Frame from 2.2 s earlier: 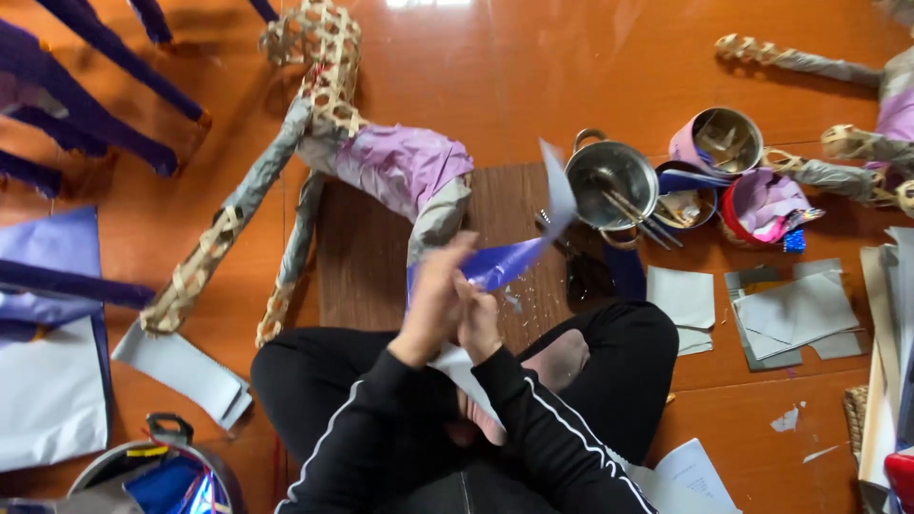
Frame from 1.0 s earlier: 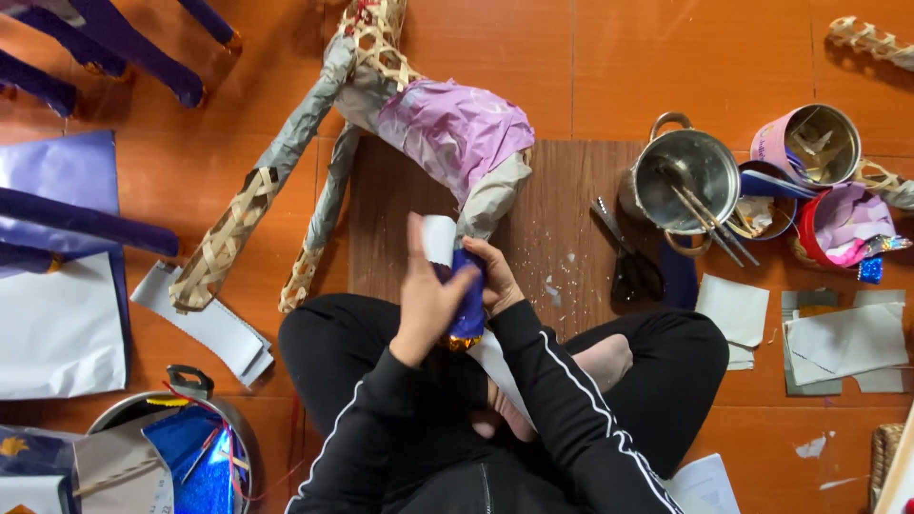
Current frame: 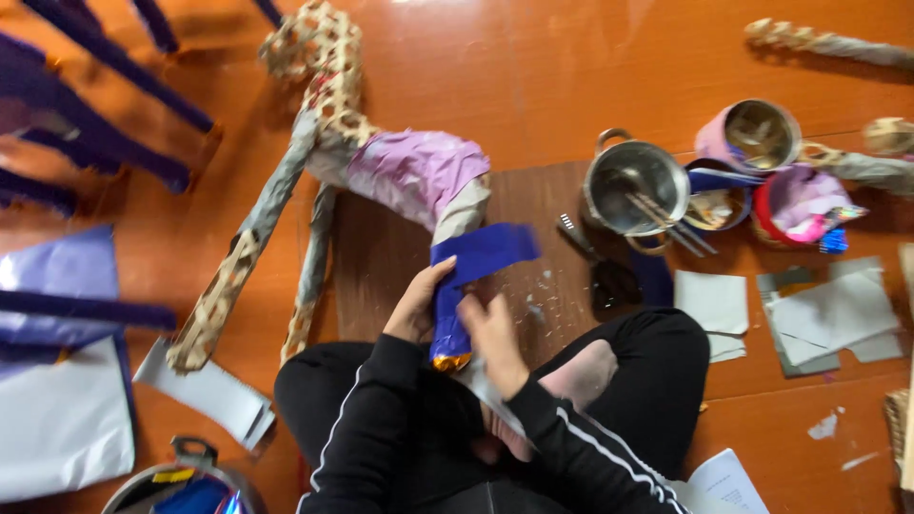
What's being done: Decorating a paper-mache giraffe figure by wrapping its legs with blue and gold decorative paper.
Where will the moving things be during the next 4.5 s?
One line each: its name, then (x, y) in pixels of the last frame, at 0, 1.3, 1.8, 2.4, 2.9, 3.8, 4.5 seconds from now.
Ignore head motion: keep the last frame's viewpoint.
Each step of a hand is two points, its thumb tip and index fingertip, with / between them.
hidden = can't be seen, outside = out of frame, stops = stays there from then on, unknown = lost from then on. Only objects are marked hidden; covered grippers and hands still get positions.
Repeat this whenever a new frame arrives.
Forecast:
blue paper strip with white back: (483, 253) (474, 268) (476, 268) (465, 270) (462, 272) (468, 273) (442, 269)
left hand: (457, 260)/(459, 267) (478, 290)/(463, 292) (467, 281)/(457, 283) (467, 289)/(458, 290) (473, 295)/(455, 289) (474, 294)/(433, 251) (486, 297)/(443, 248)
right hand: (459, 305)/(470, 291) (503, 256)/(494, 258) (512, 264)/(510, 290) (457, 205)/(502, 185) (460, 213)/(499, 192) (483, 280)/(486, 290) (465, 230)/(446, 253)

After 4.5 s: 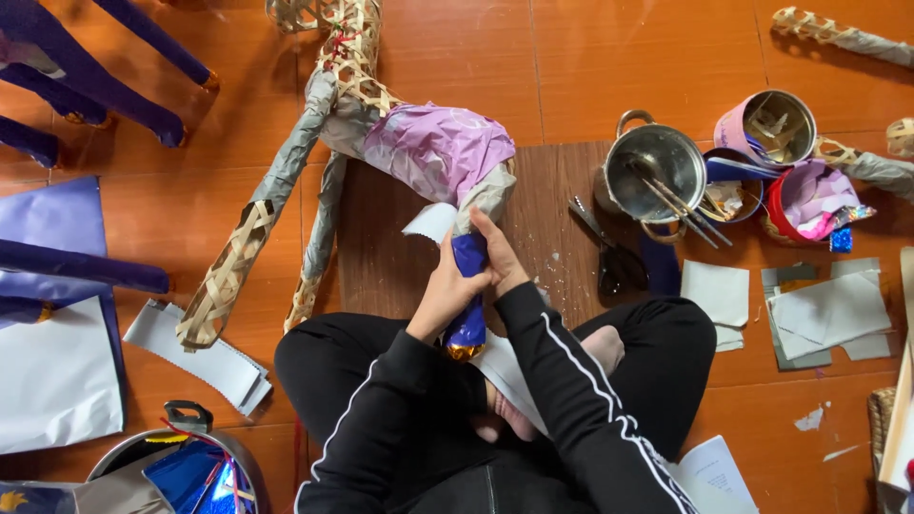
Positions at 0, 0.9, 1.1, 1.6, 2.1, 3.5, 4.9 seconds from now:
blue paper strip with white back: (454, 240) (478, 232) (483, 190) (487, 193) (492, 208) (475, 224) (486, 215)
wooden glue stick: (683, 213) (683, 213) (683, 213) (649, 194) (641, 216) (682, 215) (682, 215)
left hand: (503, 271)/(457, 218) (474, 183)/(467, 194) (481, 195)/(471, 205) (480, 212)/(477, 187) (484, 211)/(483, 190) (474, 238)/(462, 176) (493, 265)/(470, 238)
right hand: (478, 200)/(457, 223) (490, 215)/(503, 221) (602, 209)/(601, 197) (668, 205)/(666, 209) (657, 241)/(649, 241) (567, 254)/(558, 241) (505, 197)/(509, 213)

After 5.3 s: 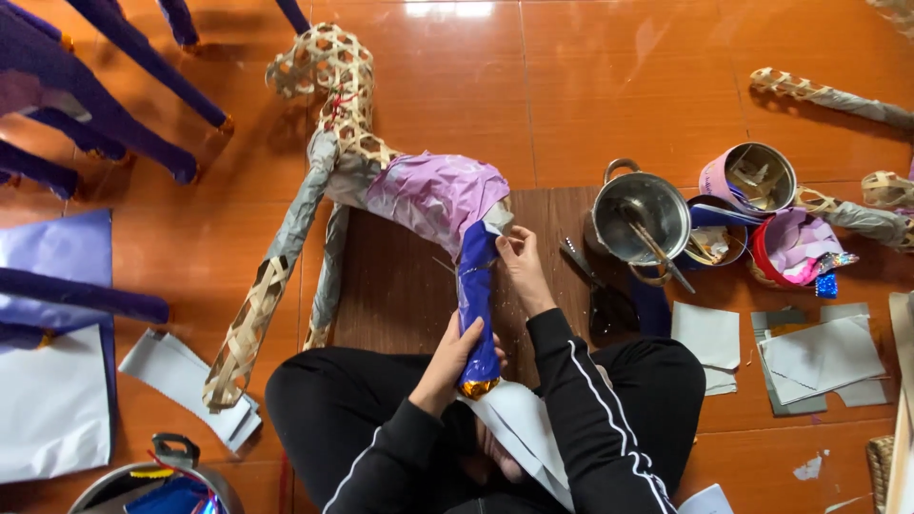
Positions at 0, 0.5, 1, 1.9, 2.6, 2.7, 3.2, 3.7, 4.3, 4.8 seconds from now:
bamboo and paper animal figure: (403, 194) (407, 193) (403, 181) (473, 140) (455, 155) stops
blue paper strip with white back: (477, 254) (478, 257) (544, 198) stops
left hand: (482, 320)/(478, 304) (482, 326)/(482, 313) (466, 320)/(478, 313) (549, 266)/(552, 272) (433, 347)/(443, 345) stops
right hand: (499, 233)/(515, 227) (487, 210)/(520, 192) (533, 221)/(535, 209) (693, 336)/(696, 333) (667, 328)/(666, 326) (675, 331)/(674, 331) (676, 320)/(683, 333) (678, 328)/(681, 335) (674, 328)/(686, 334) (649, 329)/(654, 339)

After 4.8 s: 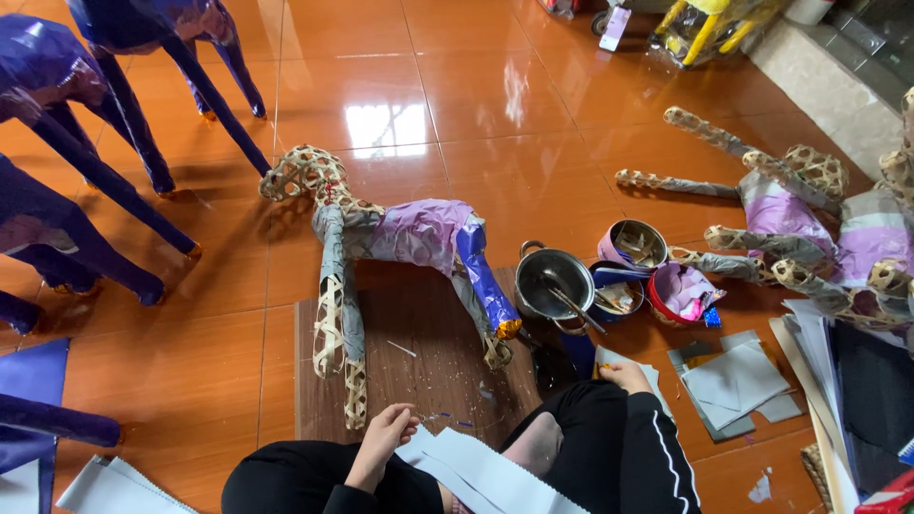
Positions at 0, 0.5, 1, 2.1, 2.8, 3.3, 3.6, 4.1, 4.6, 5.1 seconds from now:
gold foil paper piece: (617, 367) (626, 372) (488, 375) (406, 397) (337, 383) (345, 368) (347, 372) (371, 382) (380, 389) (388, 388)
left hand: (405, 413)/(415, 410) (411, 415)/(421, 409) (429, 406)/(449, 401) (392, 399)/(399, 400) (346, 394)/(353, 390) (370, 371)/(361, 377) (368, 361)/(363, 376) (361, 346)/(351, 358) (382, 355)/(344, 348) (391, 359)/(368, 356)
right hand: (601, 369)/(608, 378) (660, 364)/(657, 372) (469, 414)/(473, 418) (440, 411)/(449, 375) (373, 371)/(372, 375) (356, 342)/(356, 347) (358, 345)/(362, 344) (365, 356)/(361, 339) (368, 360)/(363, 343) (389, 380)/(397, 377)

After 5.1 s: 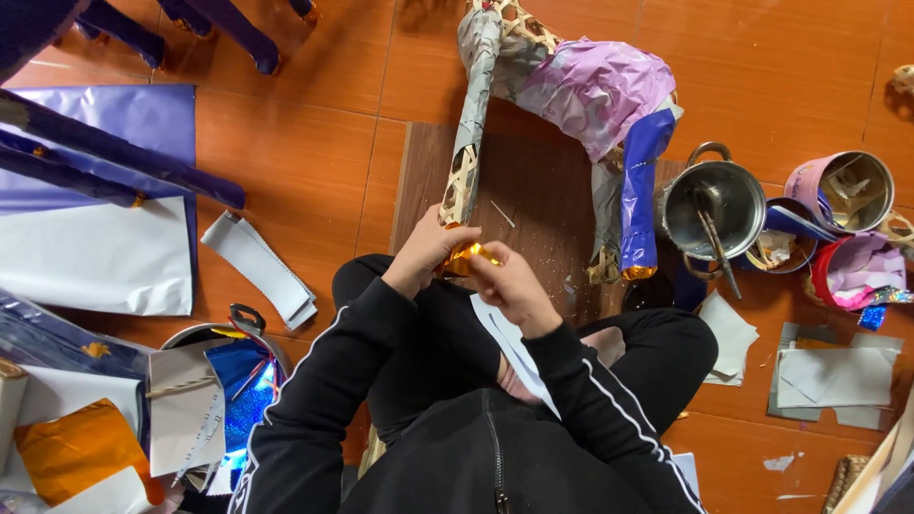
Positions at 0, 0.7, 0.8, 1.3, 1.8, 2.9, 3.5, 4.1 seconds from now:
bamboo and paper animal figure: (563, 83) (590, 98) (590, 100) (587, 111) (590, 113) (575, 113) (579, 105) (579, 101)
blue paper strip with white back: (517, 353) (517, 353) (517, 353) (517, 353) (517, 353) (519, 365) (573, 387) (702, 248)
gold foil paper piece: (466, 258) (455, 264) (453, 263) (453, 264) (455, 264) (440, 258) (437, 253) (433, 261)
left hand: (480, 231)/(455, 212) (483, 230)/(470, 229) (483, 233)/(482, 234) (482, 239)/(480, 232) (471, 239)/(473, 232) (466, 241)/(459, 225) (459, 211)/(452, 222) (458, 216)/(451, 215)
right hand: (471, 255)/(479, 252) (475, 246)/(477, 237) (478, 247)/(475, 240) (494, 242)/(482, 218) (451, 289)/(473, 230) (528, 369)/(537, 344) (593, 354)/(575, 340) (722, 240)/(718, 244)

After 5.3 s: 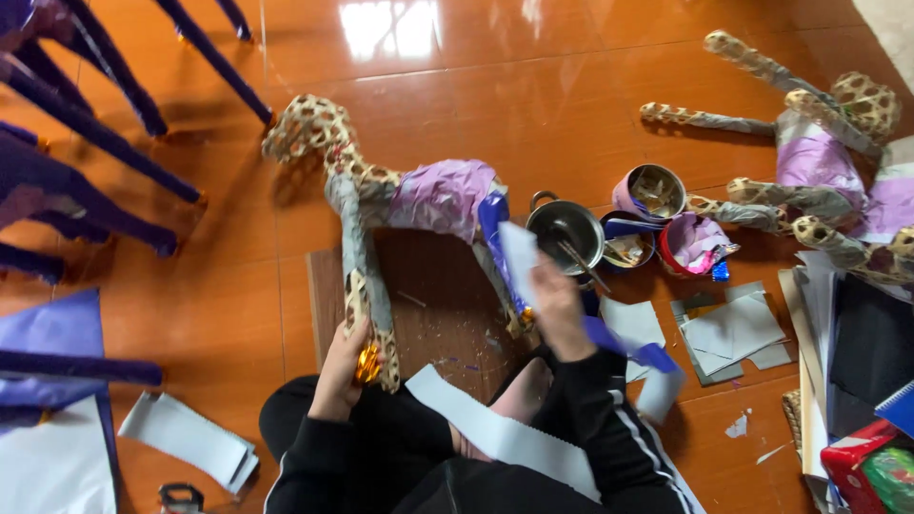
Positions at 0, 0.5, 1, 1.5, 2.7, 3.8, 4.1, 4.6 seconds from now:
blue paper strip with white back: (597, 331) (471, 341) (477, 324) (444, 326) (457, 321) (418, 333) (259, 270) (409, 279)
gold foil paper piece: (368, 363) (366, 361) (355, 359) (340, 357) stops
left hand: (361, 318)/(361, 317) (342, 315)/(349, 303) (345, 335)/(340, 333) (360, 338)/(344, 319) (383, 333)/(350, 323) (350, 353)/(288, 330) (335, 252)/(293, 235) (389, 319)/(356, 311)
right hand: (529, 272)/(525, 249) (368, 345)/(345, 325) (370, 360)/(348, 338) (397, 367)/(383, 405) (388, 339)/(386, 350) (364, 337)/(376, 337) (351, 353)/(382, 294) (393, 326)/(409, 337)

